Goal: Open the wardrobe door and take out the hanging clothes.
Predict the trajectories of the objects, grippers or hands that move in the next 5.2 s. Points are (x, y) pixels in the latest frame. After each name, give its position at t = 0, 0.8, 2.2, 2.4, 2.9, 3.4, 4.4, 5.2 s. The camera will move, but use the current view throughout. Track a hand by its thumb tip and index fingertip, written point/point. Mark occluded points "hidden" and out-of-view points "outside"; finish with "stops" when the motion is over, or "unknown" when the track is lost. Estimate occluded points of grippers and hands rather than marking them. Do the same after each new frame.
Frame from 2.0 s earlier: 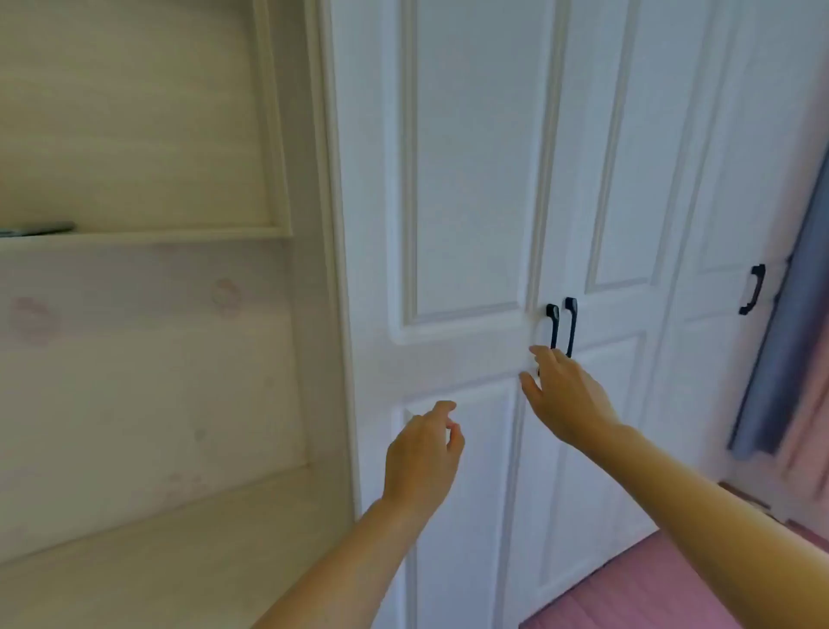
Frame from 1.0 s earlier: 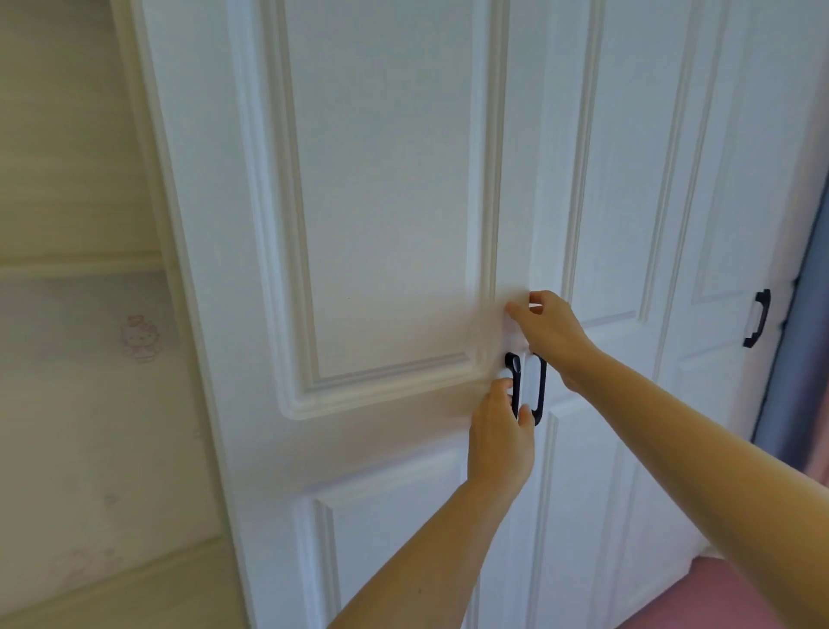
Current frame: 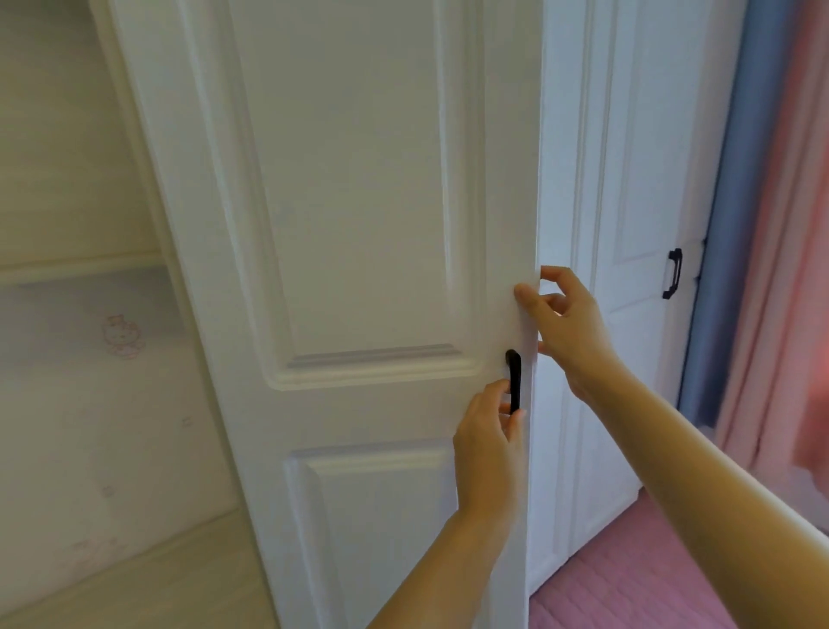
white wardrobe door: (369, 350) (344, 448) (213, 479) (207, 493) (54, 369) stops
black clothes on hangers: hidden hidden outside outside outside outside (375, 416) (382, 400)
left hand: (531, 404)/(517, 380) outside/(436, 587) outside unknown
right hand: (522, 280)/(528, 271) (500, 458)/(520, 392) outside/(173, 606) outside/(355, 534) (471, 497)/(454, 453) (403, 368)/(400, 360) (358, 352)/(380, 350) (377, 347)/(377, 340)

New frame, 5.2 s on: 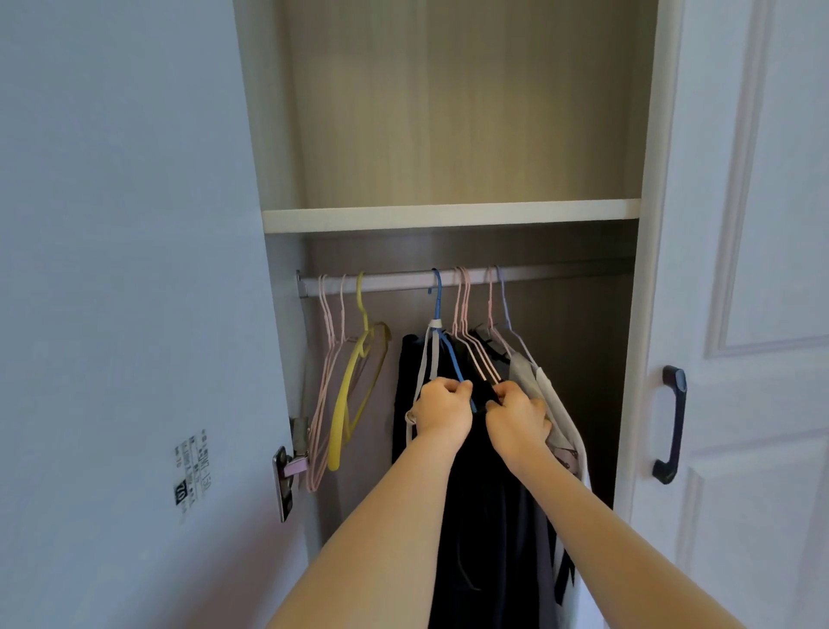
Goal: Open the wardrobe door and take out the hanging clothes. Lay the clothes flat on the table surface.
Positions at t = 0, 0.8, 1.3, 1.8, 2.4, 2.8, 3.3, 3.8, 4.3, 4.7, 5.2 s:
black clothes on hangers: (477, 506) (486, 503) (531, 567) outside hidden hidden hidden hidden hidden hidden hidden
left hand: (467, 378)/(467, 386) (437, 344)/(447, 357) (463, 359)/(476, 377) (526, 444)/(544, 457) outside unknown
right hand: (491, 401)/(492, 390) (500, 361)/(496, 358) (532, 383)/(530, 380) (619, 477)/(609, 476) outside unknown

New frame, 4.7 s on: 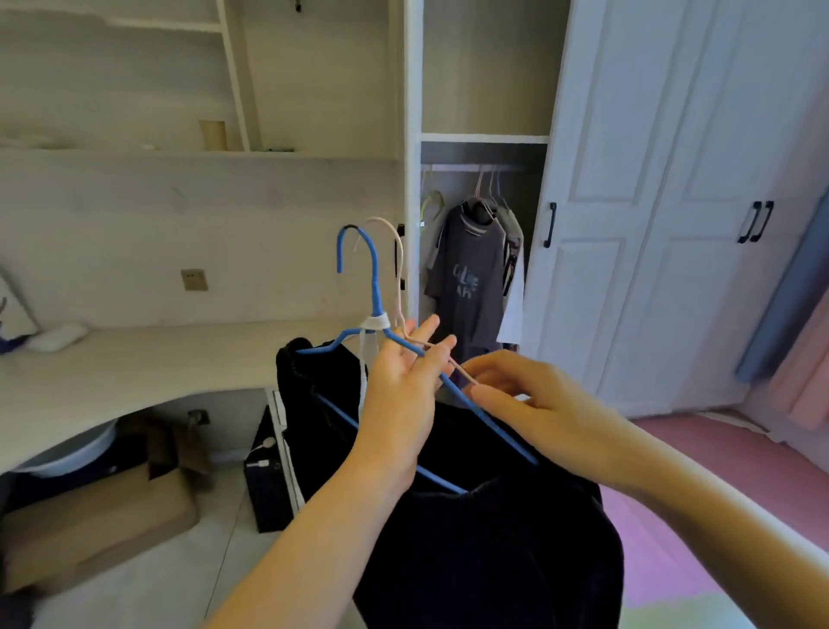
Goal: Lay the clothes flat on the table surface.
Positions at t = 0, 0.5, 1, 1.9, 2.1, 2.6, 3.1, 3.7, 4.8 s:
black clothes on hangers: (473, 545) (357, 549) (207, 546) (121, 500) (124, 471) (107, 455) (2, 452) outside (6, 468)
left hand: (445, 337)/(437, 308) (275, 351)/(264, 326) (96, 334)/(99, 312) outside outside outside outside outside outside
right hand: (469, 385)/(452, 375) (294, 408)/(285, 391) (145, 385)/(124, 363) (76, 336)/(76, 344) (84, 319)/(83, 326) (67, 312)/(64, 317) outside outside outside

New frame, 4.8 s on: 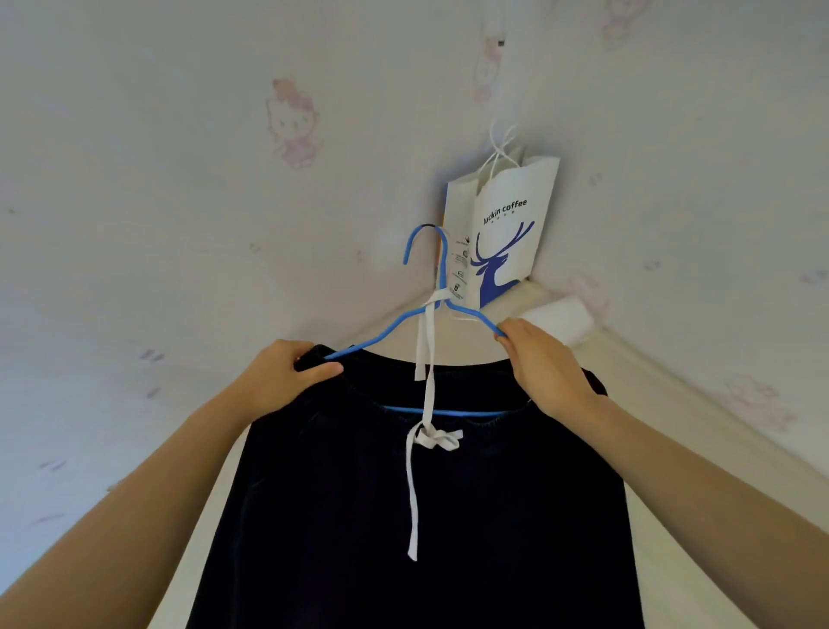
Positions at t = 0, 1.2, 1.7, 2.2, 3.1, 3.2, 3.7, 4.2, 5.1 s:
black clothes on hangers: (427, 506) (425, 507) (424, 471) (419, 487) (408, 507) stops
left hand: (339, 365)/(327, 378) (348, 372)/(343, 378) (358, 320)/(342, 325) (403, 396)/(387, 362) (399, 413)/(393, 377) (400, 432)/(396, 396) (404, 547)/(399, 504) outside unknown
right hand: (500, 336)/(504, 341) (511, 389)/(523, 401) (511, 331)/(525, 337) (508, 349)/(522, 361) (514, 401)/(524, 372) (513, 420)/(523, 387) (500, 566)/(512, 520) outside unknown

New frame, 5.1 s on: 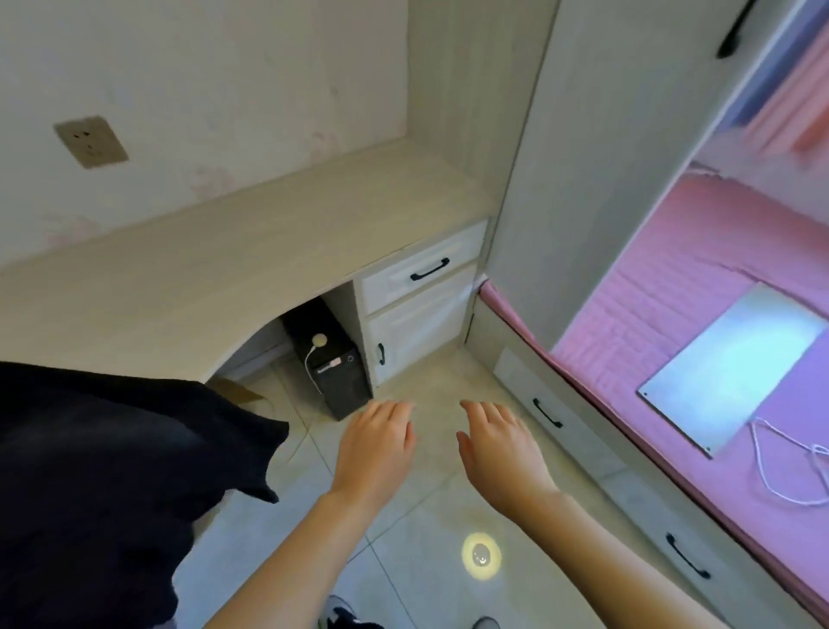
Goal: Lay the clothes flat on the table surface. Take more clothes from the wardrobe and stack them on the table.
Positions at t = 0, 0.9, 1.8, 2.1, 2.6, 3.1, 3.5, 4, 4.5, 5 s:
gray and striped T-shirts on hangers: hidden hidden (562, 64) (562, 64) (562, 64) (562, 64) (562, 64) (562, 64) (556, 50) (556, 44)
left hand: (409, 423)/(413, 405) (702, 389)/(708, 362) (713, 222)/(707, 194) (718, 183)/(710, 163) (703, 75)/(690, 59) outside outside outside outside outside
right hand: (458, 430)/(461, 399) (779, 430)/(787, 403) (764, 223)/(762, 200) (771, 180)/(765, 157) (755, 86)/(747, 66) outside outside outside outside outside

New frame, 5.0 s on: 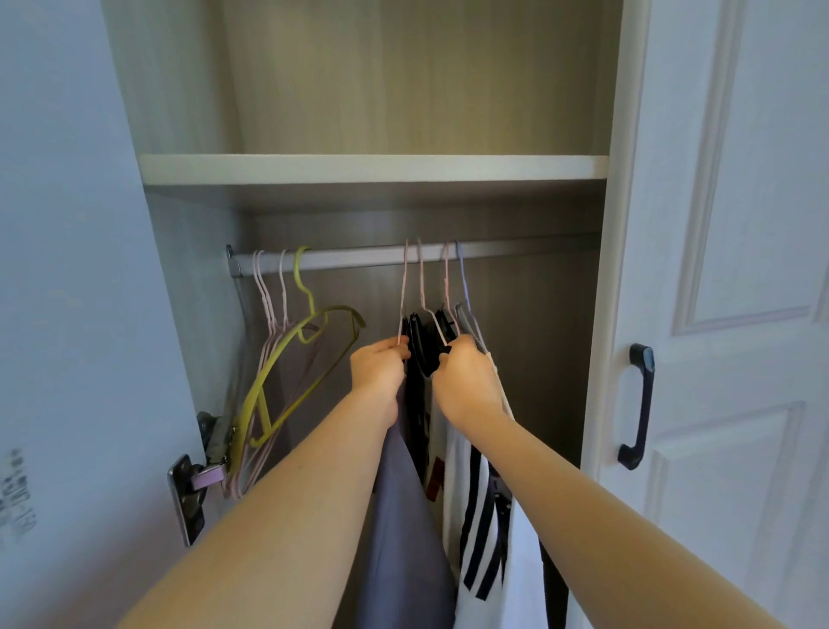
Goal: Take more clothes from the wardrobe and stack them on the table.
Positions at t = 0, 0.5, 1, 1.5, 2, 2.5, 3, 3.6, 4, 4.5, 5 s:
gray and striped T-shirts on hangers: (421, 499) (437, 518) (465, 565) outside hidden hidden hidden hidden hidden hidden hidden
left hand: (402, 353)/(409, 338) (413, 354)/(422, 340) (438, 346)/(438, 333) (554, 515)/(536, 460) unknown
right hand: (447, 363)/(452, 355) (460, 365)/(461, 354) (501, 388)/(501, 379) (618, 557)/(599, 544) unknown

